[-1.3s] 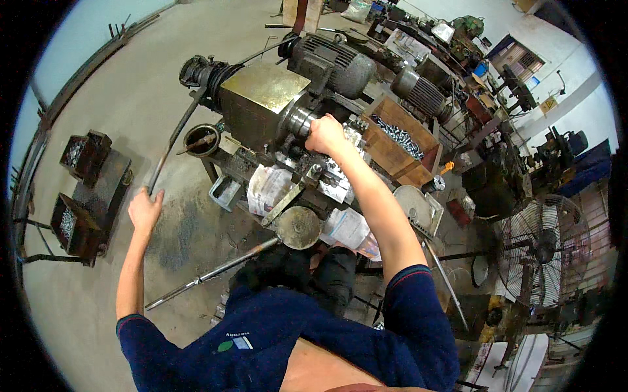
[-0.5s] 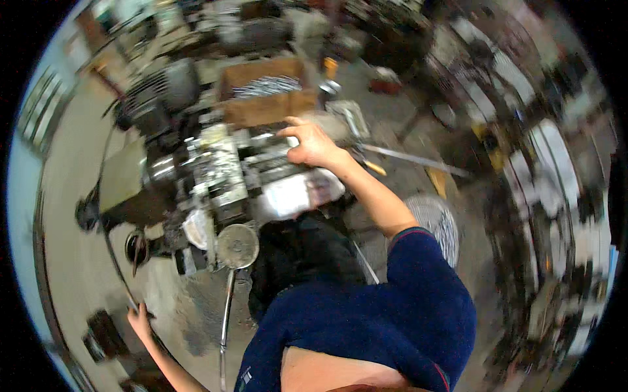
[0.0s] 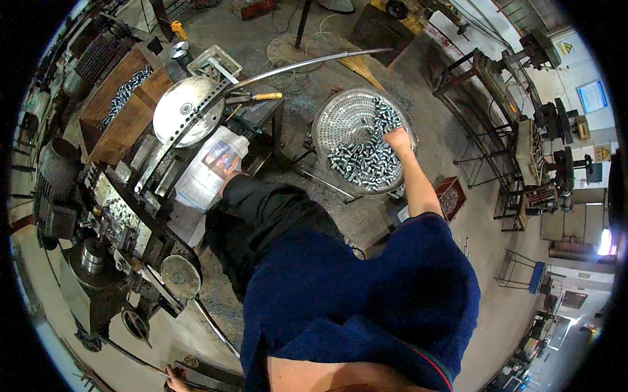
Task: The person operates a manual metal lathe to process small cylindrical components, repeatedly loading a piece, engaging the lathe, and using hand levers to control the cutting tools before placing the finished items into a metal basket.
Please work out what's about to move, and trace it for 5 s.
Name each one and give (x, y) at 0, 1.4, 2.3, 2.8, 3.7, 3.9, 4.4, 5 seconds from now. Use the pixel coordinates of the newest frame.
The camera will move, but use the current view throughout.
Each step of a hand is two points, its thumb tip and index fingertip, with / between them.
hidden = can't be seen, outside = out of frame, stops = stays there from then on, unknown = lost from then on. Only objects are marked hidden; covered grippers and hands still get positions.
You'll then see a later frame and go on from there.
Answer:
long curved metal lever: (137, 360) outside outside outside (144, 388) stops
thin steel lever with large disc: (309, 62) (309, 62) (309, 62) (309, 62) (309, 62) (309, 62) (310, 62) (298, 97)
lathe tool carriage: (120, 214) (120, 214) (120, 214) (120, 214) (120, 214) (120, 214) (120, 214) (104, 250)
small metal cylinder: hidden (167, 252) (145, 273) (104, 219) (103, 231) (102, 237) stops
left hand: (169, 370)/(169, 365) (150, 284)/(165, 276) (139, 316)/(151, 313) (195, 386)/(191, 387) (180, 391)/outside (168, 343)/(165, 345) (171, 314)/(166, 315) (232, 327)/(225, 324)
right hand: (382, 138)/(389, 134) (183, 281)/(162, 288) (149, 293)/(139, 296) (109, 238)/(104, 233) (106, 245)/(99, 241) (141, 196)/(129, 188) (278, 90)/(273, 77) (323, 108)/(327, 99)

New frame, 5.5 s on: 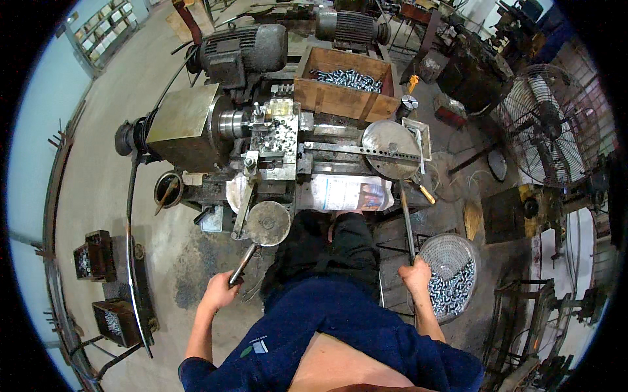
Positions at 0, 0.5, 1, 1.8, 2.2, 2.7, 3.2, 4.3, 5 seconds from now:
long curved metal lever: (129, 227) (129, 227) (129, 227) (129, 227) (129, 227) (140, 225) (141, 222) stops
thick steel lever with round disc: (235, 277) (234, 279) (227, 290) stops
thin steel lever with large disc: (409, 233) (444, 215) (463, 212) stops
small metal cylinder: (247, 123) (247, 123) (247, 123) (247, 123) (242, 123) (234, 126) (339, 82) hidden hidden
left hand: (239, 285)/(239, 280) (239, 286)/(238, 281) (202, 228)/(197, 227) (206, 225)/(200, 221) (121, 233)/(118, 232) (158, 256)/(150, 261) (155, 246)/(156, 247) (146, 246)/(146, 257) (158, 248)/(146, 243)
right hand: (404, 267)/(414, 265) (451, 231)/(458, 230) (416, 243)/(430, 227) (380, 191)/(376, 174) (250, 143)/(250, 134) (245, 144)/(246, 137) (334, 107)/(339, 96) (448, 275)/(453, 272) (434, 258)/(438, 251)

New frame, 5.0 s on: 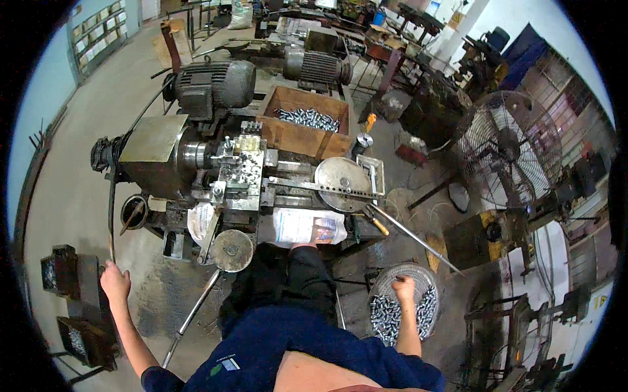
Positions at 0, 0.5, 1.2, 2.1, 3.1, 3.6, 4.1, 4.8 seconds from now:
long curved metal lever: (111, 237) (105, 256) (105, 256) (109, 246) (94, 240) stops
thick steel lever with round disc: (192, 314) (192, 314) (192, 314) (192, 314) (192, 314) (192, 314) (198, 301) (198, 305)
thin steel lever with large disc: (419, 240) (419, 240) (419, 240) hidden (407, 236) (411, 247) (365, 264) (415, 232)
small metal cylinder: (399, 279) (237, 227) (220, 186) (217, 153) (210, 156) stops
left hand: (125, 269)/(113, 263) (238, 232)/(234, 233) (160, 234)/(156, 219) (118, 294)/(112, 293) (167, 252)/(165, 247) (177, 286)/(175, 276) (205, 305)/(205, 298) (211, 309)/(211, 301)
right hand: (393, 285)/(396, 278) (252, 260)/(238, 238) (226, 195)/(221, 185) (223, 171)/(221, 163) (376, 222)/(377, 210) (414, 263)/(421, 259) (365, 306)/(372, 304) (421, 242)/(431, 240)

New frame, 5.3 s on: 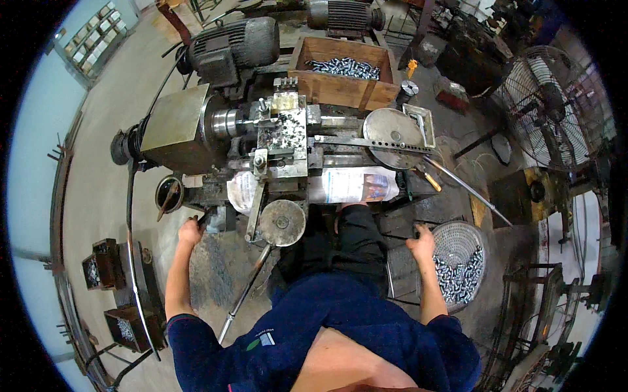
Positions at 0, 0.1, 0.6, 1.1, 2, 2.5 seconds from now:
long curved metal lever: (127, 233) (127, 233) (127, 233) (133, 227) (124, 243) (149, 240)
left hand: (204, 224)/(198, 222) (209, 220)/(201, 222) (214, 227)/(206, 225) (141, 228)/(136, 224) (132, 261)/(129, 268) (168, 264)/(164, 271)
right hand: (412, 239)/(419, 224) (407, 242)/(411, 229) (407, 206)/(407, 192) (265, 137)/(259, 124) (253, 138)/(254, 130) (252, 135)/(255, 127)

